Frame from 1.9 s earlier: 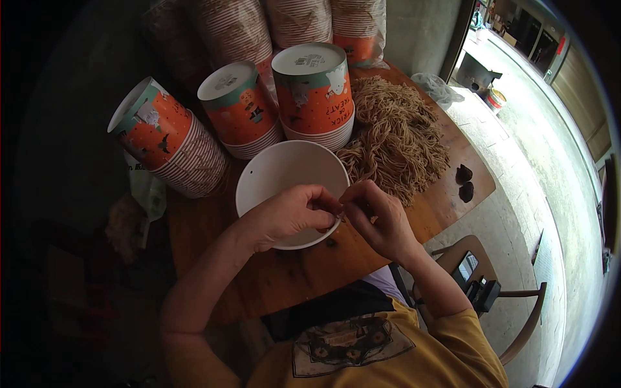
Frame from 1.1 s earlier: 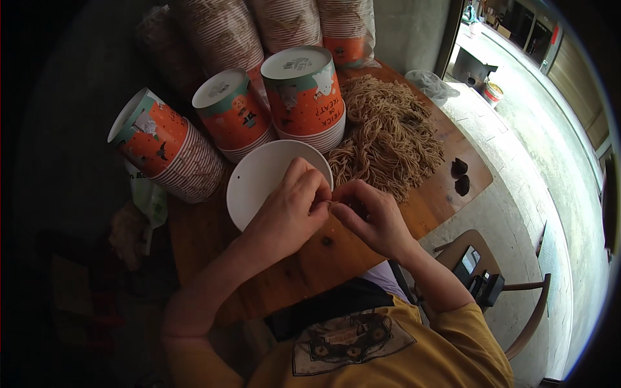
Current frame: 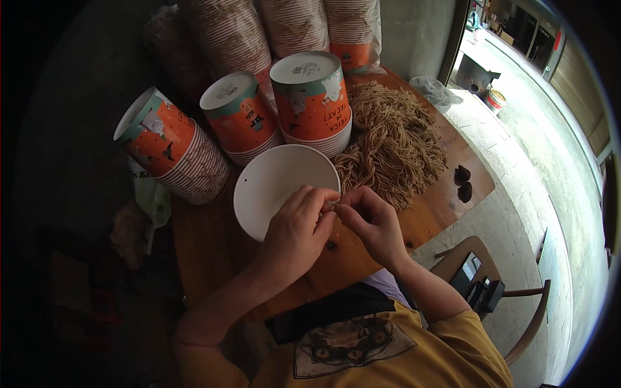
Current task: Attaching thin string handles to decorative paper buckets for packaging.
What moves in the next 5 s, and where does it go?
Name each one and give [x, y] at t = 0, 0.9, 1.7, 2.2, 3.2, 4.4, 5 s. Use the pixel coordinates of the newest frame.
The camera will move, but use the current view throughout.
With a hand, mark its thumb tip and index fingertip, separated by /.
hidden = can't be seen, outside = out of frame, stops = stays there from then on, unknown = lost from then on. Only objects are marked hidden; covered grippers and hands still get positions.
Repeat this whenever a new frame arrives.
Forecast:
orange paper bucket with white interior: [286, 194] [286, 192] [288, 190] [289, 191] [289, 190] [297, 183] [297, 183]
left hand: [330, 216]/[332, 198] [330, 211]/[327, 204] [320, 211]/[323, 198] [327, 209]/[327, 201] [328, 206]/[330, 196] [330, 200]/[328, 169] [334, 197]/[329, 172]

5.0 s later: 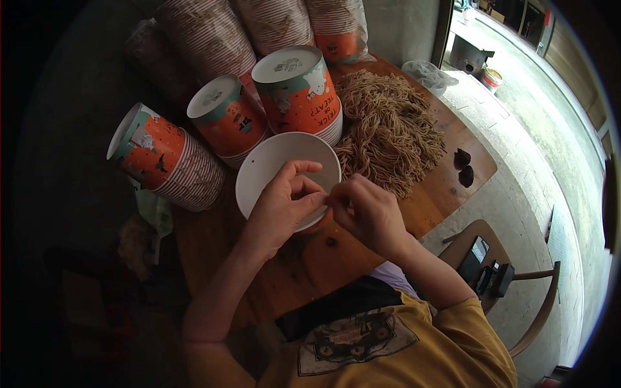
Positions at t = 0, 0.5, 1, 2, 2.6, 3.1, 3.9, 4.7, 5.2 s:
orange paper bucket with white interior: [288, 183] [288, 183] [291, 183] [291, 182] [294, 183] [290, 185] [276, 195] [270, 195] [267, 195]
thin tan string handle: [327, 201] [327, 199] [332, 202] [346, 199] [341, 208] [336, 195] [327, 173] [283, 195] [270, 190]
left hand: [326, 195]/[320, 169] [327, 195]/[323, 171] [328, 195]/[326, 173] [328, 199]/[329, 180] [318, 232]/[309, 224] [329, 227]/[325, 215] [223, 191]/[232, 193] [292, 232]/[298, 203] [279, 234]/[288, 201]
right hand: [338, 203]/[336, 194] [338, 202]/[341, 195] [340, 199]/[342, 195] [357, 192]/[357, 194] [357, 200]/[353, 188] [329, 217]/[327, 213] [454, 173]/[450, 162] [342, 217]/[336, 214] [315, 222]/[315, 216]

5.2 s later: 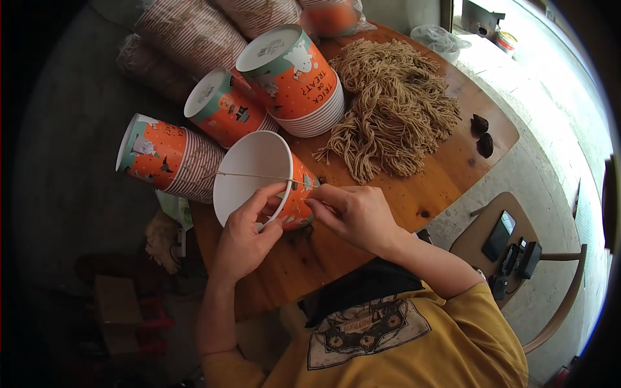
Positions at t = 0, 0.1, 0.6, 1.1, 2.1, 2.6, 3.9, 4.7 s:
orange paper bucket with white interior: [264, 182] [264, 182] [264, 182] [265, 182] [265, 191] [270, 193] [270, 191] [274, 189]
thin tan string handle: [266, 178] [266, 176] [262, 176] [261, 176] [241, 186] [240, 197] stops
left hand: [279, 221]/[286, 186] [278, 220]/[285, 184] [281, 221]/[286, 185] [295, 193]/[300, 188] [304, 166]/[308, 170] [312, 180]/[319, 175] [310, 175]/[315, 172] [314, 176]/[317, 167]
right hand: [315, 205]/[316, 199] [310, 203]/[313, 198] [304, 201]/[307, 195] [313, 200]/[313, 191] [308, 181]/[311, 168] [300, 164]/[306, 155] [333, 181]/[331, 168] [321, 201]/[321, 188]

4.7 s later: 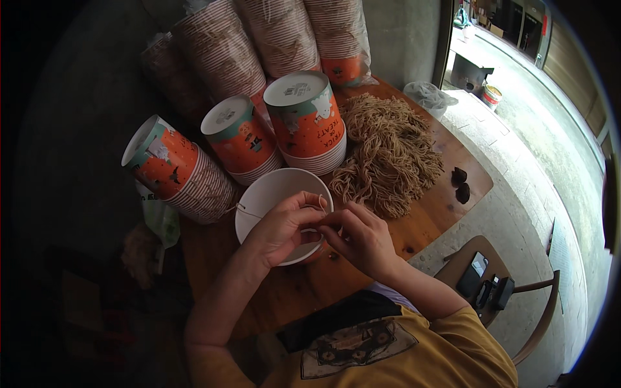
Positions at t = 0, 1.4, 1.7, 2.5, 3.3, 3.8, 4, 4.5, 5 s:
left hand: [322, 209]/[324, 202] [327, 213]/[329, 211] [327, 212]/[329, 208] [327, 218]/[328, 213] [322, 216]/[325, 211] [327, 223]/[327, 216] [324, 219]/[322, 213] [324, 225]/[322, 222] [322, 229]/[324, 224]
right hand: [326, 231]/[328, 220] [333, 230]/[342, 224] [329, 231]/[338, 223] [337, 248]/[329, 227] [341, 243]/[329, 226] [345, 232]/[337, 215] [339, 229]/[337, 214] [339, 224]/[339, 214] [349, 224]/[343, 213]

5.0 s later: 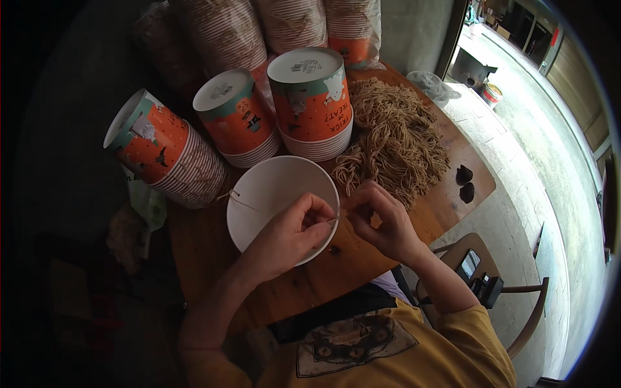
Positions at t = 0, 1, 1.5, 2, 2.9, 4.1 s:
orange paper bucket with white interior: [283, 210] [282, 210] [288, 210] [293, 208] [296, 206] [297, 205]
thin tan string handle: [250, 207] [253, 207] [256, 212] [262, 207] [263, 202] [271, 199]
left hand: [328, 225]/[330, 218] [330, 199]/[331, 196] [339, 200]/[346, 199] [343, 198]/[347, 198] [344, 200]/[348, 199] [343, 215]/[337, 190]
right hand: [355, 219]/[351, 207] [352, 220]/[335, 200] [370, 206]/[335, 181] [354, 216]/[361, 209] [343, 224]/[351, 218] [362, 218]/[368, 212]

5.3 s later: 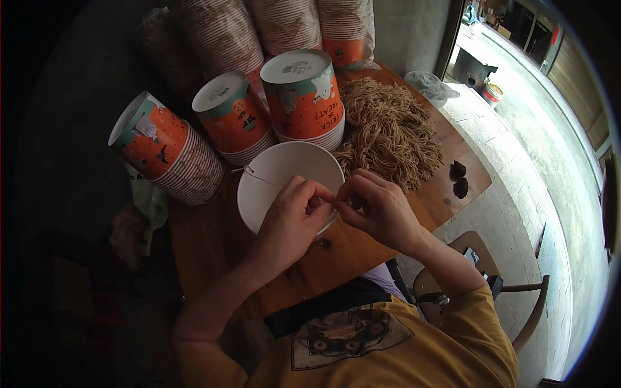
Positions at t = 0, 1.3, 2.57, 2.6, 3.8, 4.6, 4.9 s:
orange paper bucket with white interior: [291, 192] [295, 188] [298, 187] stops
thin tan string handle: [268, 181] [276, 179] [275, 174] [275, 175] [286, 174] stops
left hand: [326, 207]/[325, 199] [336, 204]/[334, 184] [338, 202]/[332, 184] [338, 202]/[333, 184] [340, 203]/[336, 189] [343, 203]/[340, 189] [347, 213]/[348, 192]
right hand: [342, 207]/[346, 198] [347, 208]/[350, 201] [349, 208]/[349, 201] [349, 208]/[350, 201] [353, 206]/[352, 207] [353, 207]/[355, 207] [355, 200]/[355, 204]

